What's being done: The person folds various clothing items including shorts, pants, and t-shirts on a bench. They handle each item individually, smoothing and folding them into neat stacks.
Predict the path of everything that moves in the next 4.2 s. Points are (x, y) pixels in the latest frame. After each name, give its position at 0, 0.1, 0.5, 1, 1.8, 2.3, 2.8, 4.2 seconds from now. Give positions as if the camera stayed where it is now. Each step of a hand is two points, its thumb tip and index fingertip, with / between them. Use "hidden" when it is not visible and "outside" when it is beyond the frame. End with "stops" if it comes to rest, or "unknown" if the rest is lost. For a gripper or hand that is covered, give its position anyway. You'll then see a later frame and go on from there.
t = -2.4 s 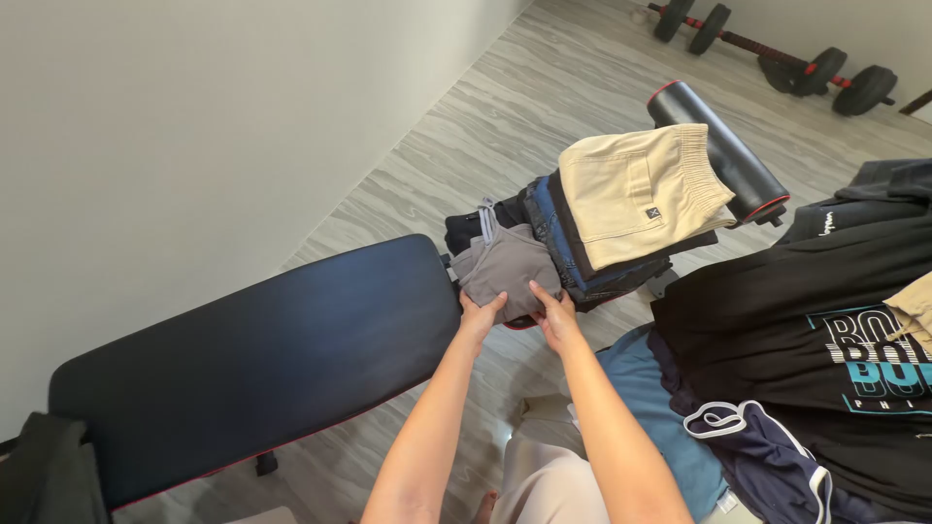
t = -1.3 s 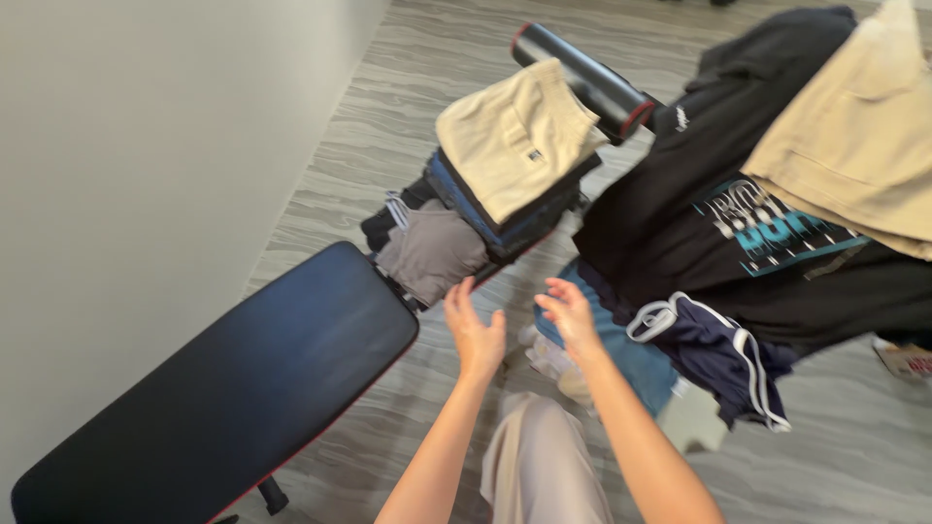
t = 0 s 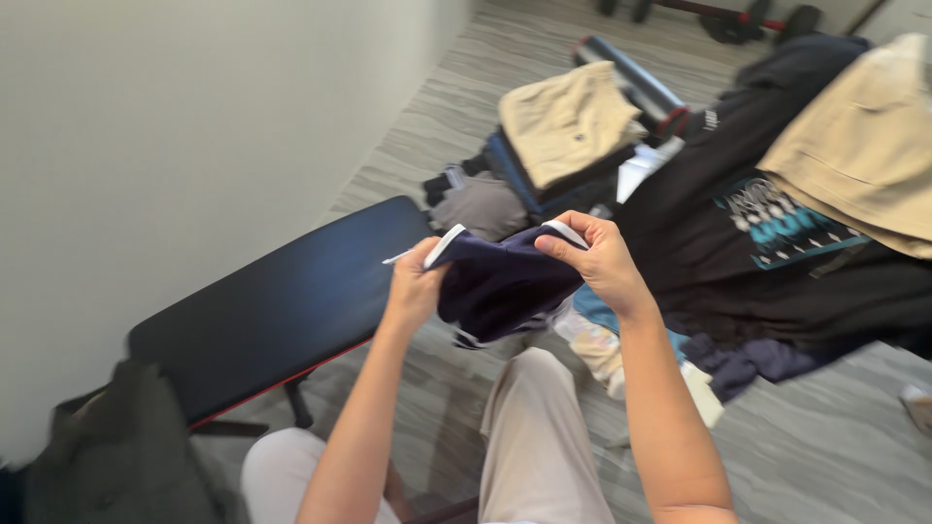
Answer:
navy shorts with white trim: (502, 284) (473, 275) (361, 226) (354, 275) (397, 304) (401, 308) (353, 250) (329, 276)
left hand: (458, 254)/(461, 247) (411, 244)/(406, 247) (266, 220)/(257, 212) (280, 357)/(283, 341) (314, 308)/(304, 310) (334, 286)/(316, 288) (337, 205)/(311, 188) (268, 245)/(281, 225)
right hand: (540, 242)/(541, 243) (505, 237)/(508, 234) (409, 138)/(416, 139) (394, 315)/(394, 307) (456, 267)/(455, 253) (411, 253)/(420, 251) (339, 224)/(318, 200) (378, 261)/(354, 244)

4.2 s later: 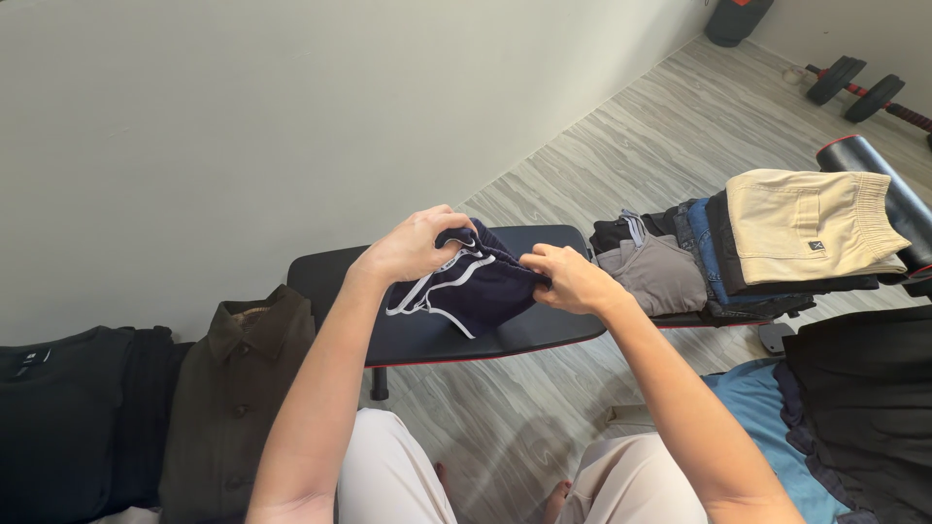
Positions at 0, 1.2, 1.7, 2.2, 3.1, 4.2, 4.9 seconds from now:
navy shorts with white trim: (469, 284) (489, 301) (484, 284) (489, 289) (488, 288) (476, 272) (461, 252)
left hand: (456, 247)/(472, 231) (434, 349)/(447, 332) (438, 280)/(428, 278) (449, 298)/(437, 287) (496, 272)/(477, 259) (387, 235)/(369, 238) (374, 216)/(343, 216)
right hand: (538, 293)/(519, 267) (528, 362)/(519, 336) (527, 280)/(538, 274) (527, 290)/(529, 285) (510, 272)/(505, 266) (602, 256)/(585, 240) (604, 241)/(577, 229)

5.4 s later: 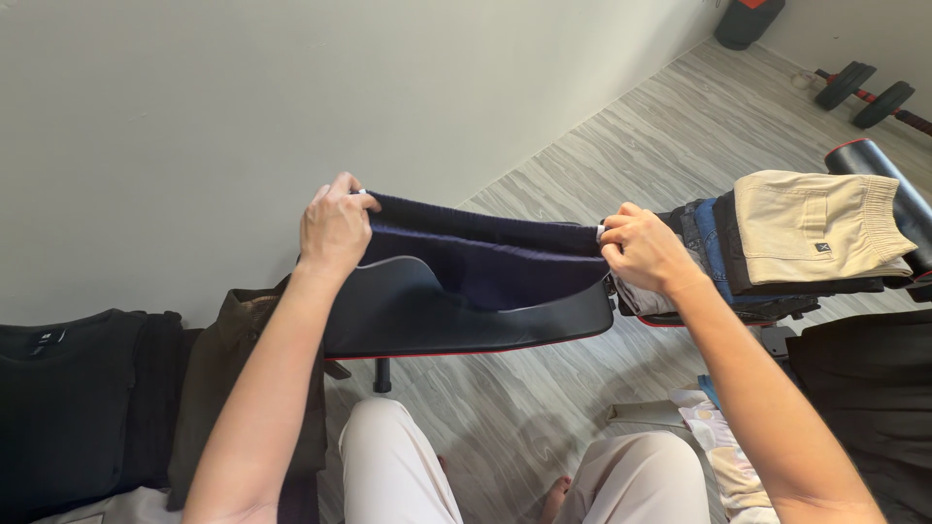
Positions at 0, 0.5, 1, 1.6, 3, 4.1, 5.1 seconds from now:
navy shorts with white trim: (484, 258) (494, 261) (488, 272) (484, 286) (456, 294) (487, 302) (480, 288)
left hand: (364, 205)/(376, 210) (380, 245)/(358, 237) (373, 220)/(367, 194) (389, 292)/(378, 292) (418, 289)/(416, 284) (439, 358)/(469, 334) (463, 292)/(457, 303)
right hand: (604, 246)/(601, 246) (635, 224)/(650, 209) (607, 202)/(619, 180) (575, 282)/(580, 282) (483, 338)/(484, 296) (549, 364)/(530, 338) (510, 294)/(518, 285)

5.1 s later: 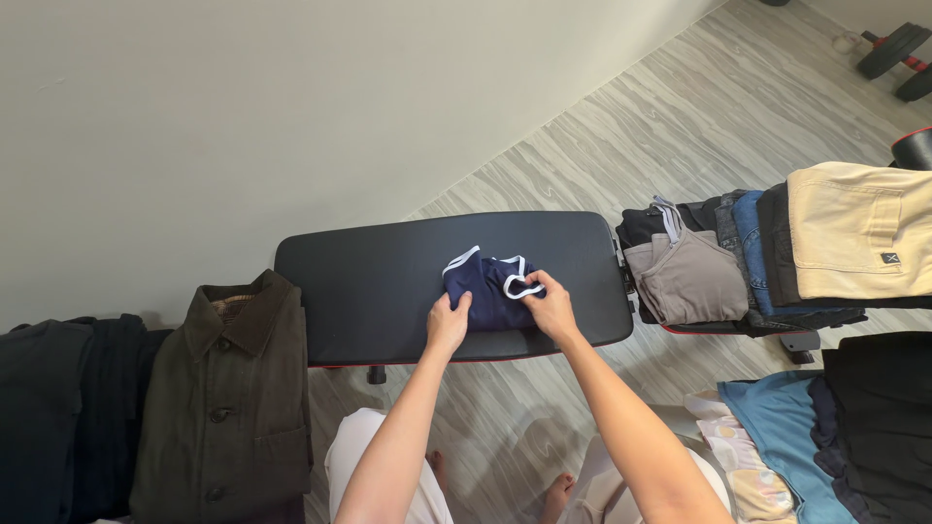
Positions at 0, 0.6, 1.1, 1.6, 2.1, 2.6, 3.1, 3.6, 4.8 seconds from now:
navy shorts with white trim: (489, 291) (496, 294) (500, 285) (585, 313) (741, 272) (718, 263) (739, 294) stops
khaki cargo skirt: hidden hidden hidden hidden hidden hidden hidden outside (833, 386)
left hand: (468, 290)/(462, 300) (457, 298)/(450, 294) (462, 305)/(453, 300) (549, 286)/(526, 272) (669, 266)/(642, 216) (657, 310)/(673, 277) (650, 319)/(657, 275) (867, 459)/(918, 428) (884, 390)/(887, 370)
right hand: (519, 293)/(528, 282) (480, 336)/(484, 284) (506, 291)/(496, 279) (591, 299)/(579, 283) (679, 290)/(710, 279) (676, 306)/(717, 293) (657, 304)/(670, 281) outside (912, 465)/(890, 435)

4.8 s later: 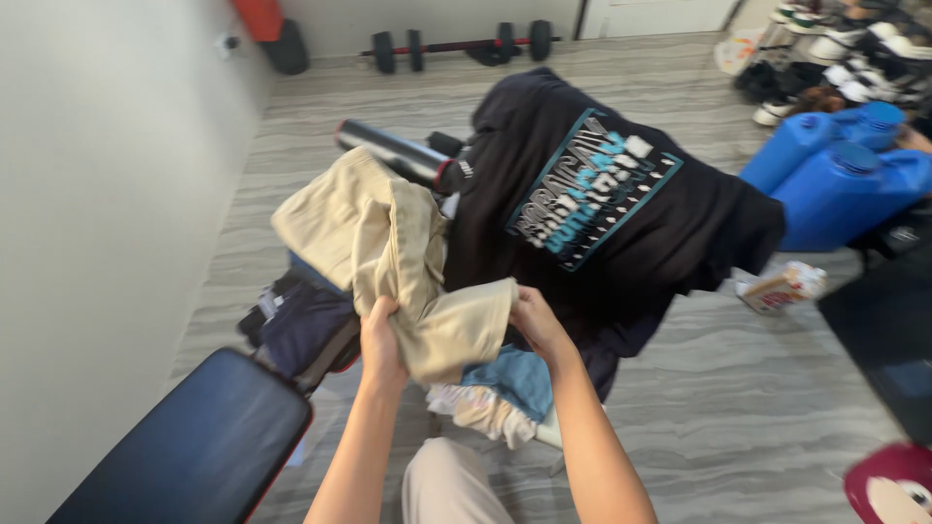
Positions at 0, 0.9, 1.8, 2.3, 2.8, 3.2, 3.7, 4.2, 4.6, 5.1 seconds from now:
khaki cargo skirt: (425, 298) outside outside outside outside outside outside (228, 494) (163, 516) outside
left hand: (395, 301)/(406, 279) outside/(188, 523) outside outside outside outside outside outside/(139, 522) outside outside
right hand: (500, 295)/(488, 286) (133, 491)/(104, 488) outside/(113, 495) (137, 509)/(127, 496) (148, 488)/(140, 484) (175, 429)/(170, 418) outside (165, 462)/(158, 432) (274, 425)/(263, 413) (255, 433)/(259, 427)

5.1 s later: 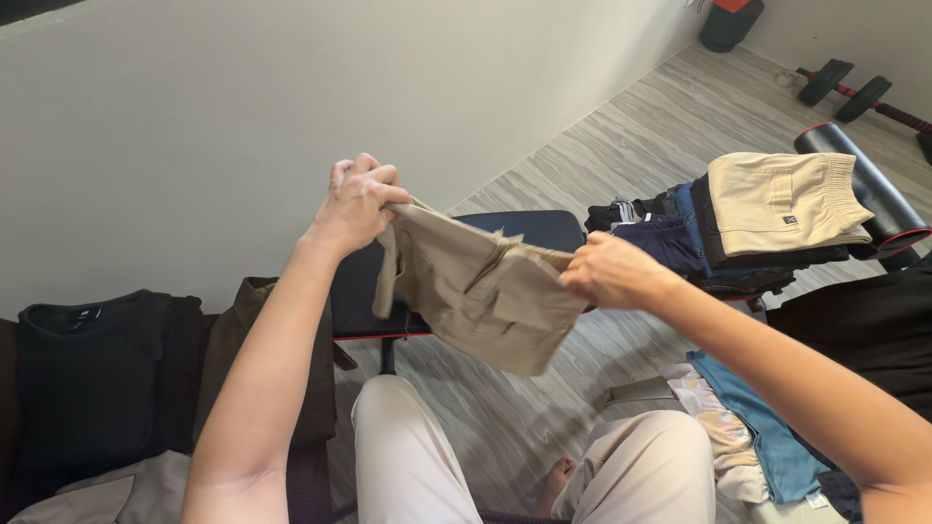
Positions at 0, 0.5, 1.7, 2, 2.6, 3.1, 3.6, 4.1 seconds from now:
khaki cargo skirt: (481, 288) (507, 266) (504, 242) (513, 239) (506, 241) (511, 265) (515, 248) (517, 277)
left hand: (393, 212)/(407, 206) (435, 240)/(412, 225) (451, 216)/(425, 196) (430, 232)/(416, 209) (441, 206)/(421, 199) (456, 188)/(444, 180) (403, 232)/(443, 239) (462, 200)/(491, 199)
right hand: (577, 292)/(580, 291) (611, 240)/(603, 218) (625, 196)/(615, 190) (631, 197)/(624, 190) (613, 180)/(630, 165) (589, 189)/(603, 194) (610, 227)/(594, 226) (569, 215)/(558, 210)

